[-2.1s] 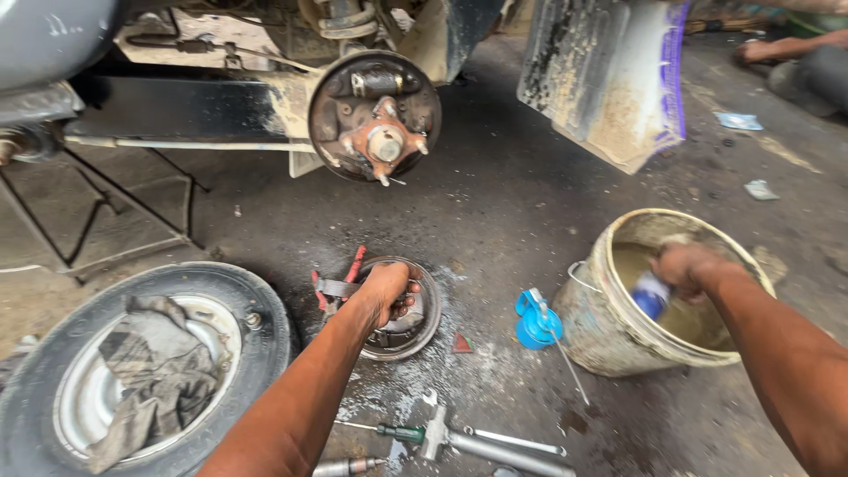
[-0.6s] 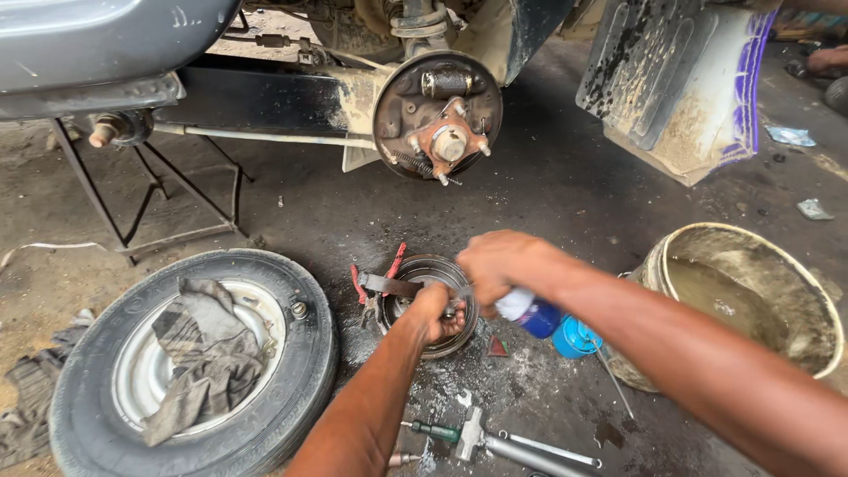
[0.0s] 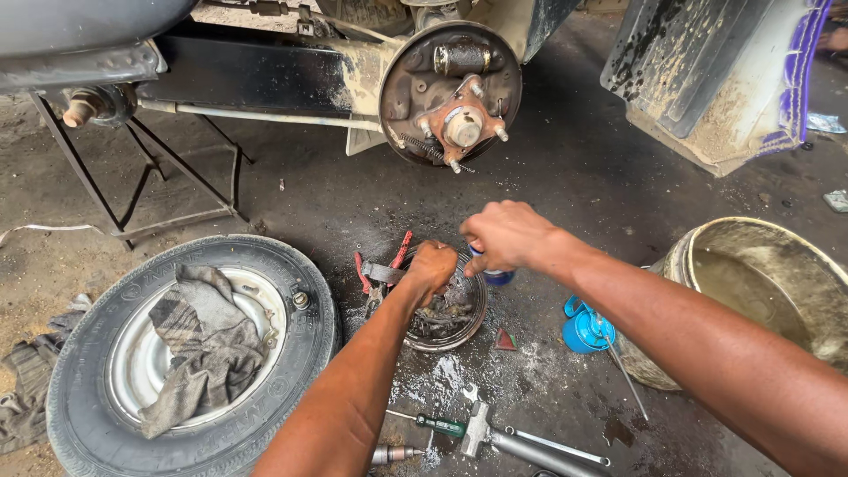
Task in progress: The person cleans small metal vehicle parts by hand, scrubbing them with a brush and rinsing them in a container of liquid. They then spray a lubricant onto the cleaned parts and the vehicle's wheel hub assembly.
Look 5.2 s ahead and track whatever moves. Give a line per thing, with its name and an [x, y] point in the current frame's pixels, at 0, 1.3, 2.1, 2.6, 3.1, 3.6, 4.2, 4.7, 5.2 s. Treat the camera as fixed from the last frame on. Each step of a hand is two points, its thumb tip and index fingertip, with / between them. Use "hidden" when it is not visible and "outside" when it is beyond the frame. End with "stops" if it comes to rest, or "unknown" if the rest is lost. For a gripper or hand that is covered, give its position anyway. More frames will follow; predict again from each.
blue and white plastic cup: [496, 269] [557, 276] [513, 267] [489, 276] [486, 282] [494, 288] [497, 293] [495, 301] [577, 228]
small metal brake cylinder parts: hidden [452, 281] [365, 297] [312, 308] [308, 308] [308, 311] [314, 310] [313, 309] hidden
left hand: [447, 252]/[452, 258] [461, 259]/[457, 274] [391, 286]/[381, 271] [308, 322]/[314, 304] [305, 317]/[294, 308] [312, 320]/[295, 307] [317, 322]/[301, 301] [329, 315]/[298, 298] [433, 198]/[420, 182]
right hand: [470, 279]/[486, 247] [532, 281]/[524, 257] [523, 283]/[507, 247] [498, 295]/[480, 253] [498, 303]/[476, 259] [504, 304]/[488, 258] [506, 307]/[487, 261] [503, 315]/[482, 267] [550, 226]/[543, 193]

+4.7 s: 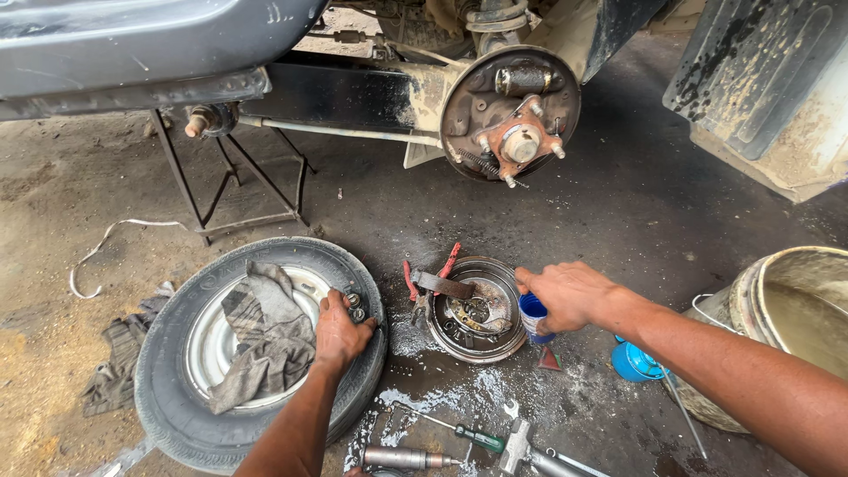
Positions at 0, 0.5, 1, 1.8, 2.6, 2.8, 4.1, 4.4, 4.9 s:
blue and white plastic cup: [535, 317] [623, 246] [583, 52] [593, 79] [832, 367] [822, 382] [601, 71] [640, 76] [613, 97]
small metal brake cylinder parts: [358, 314] hidden hidden hidden [375, 300] [375, 300] hidden hidden hidden
left hand: [371, 321]/[344, 303] [477, 212]/[465, 197] [542, 142]/[558, 95] [542, 111]/[533, 54] [527, 280]/[531, 265] [532, 286]/[537, 270] [487, 123]/[525, 90] [492, 119]/[513, 111] [534, 91]/[514, 79]
right hand: [543, 331]/[523, 282] [595, 243]/[588, 210] [587, 73]/[578, 41] [594, 114]/[587, 52] [787, 339]/[776, 323] [775, 335]/[769, 331] [584, 59]/[608, 40] [586, 75]/[611, 49] [578, 90]/[615, 66]

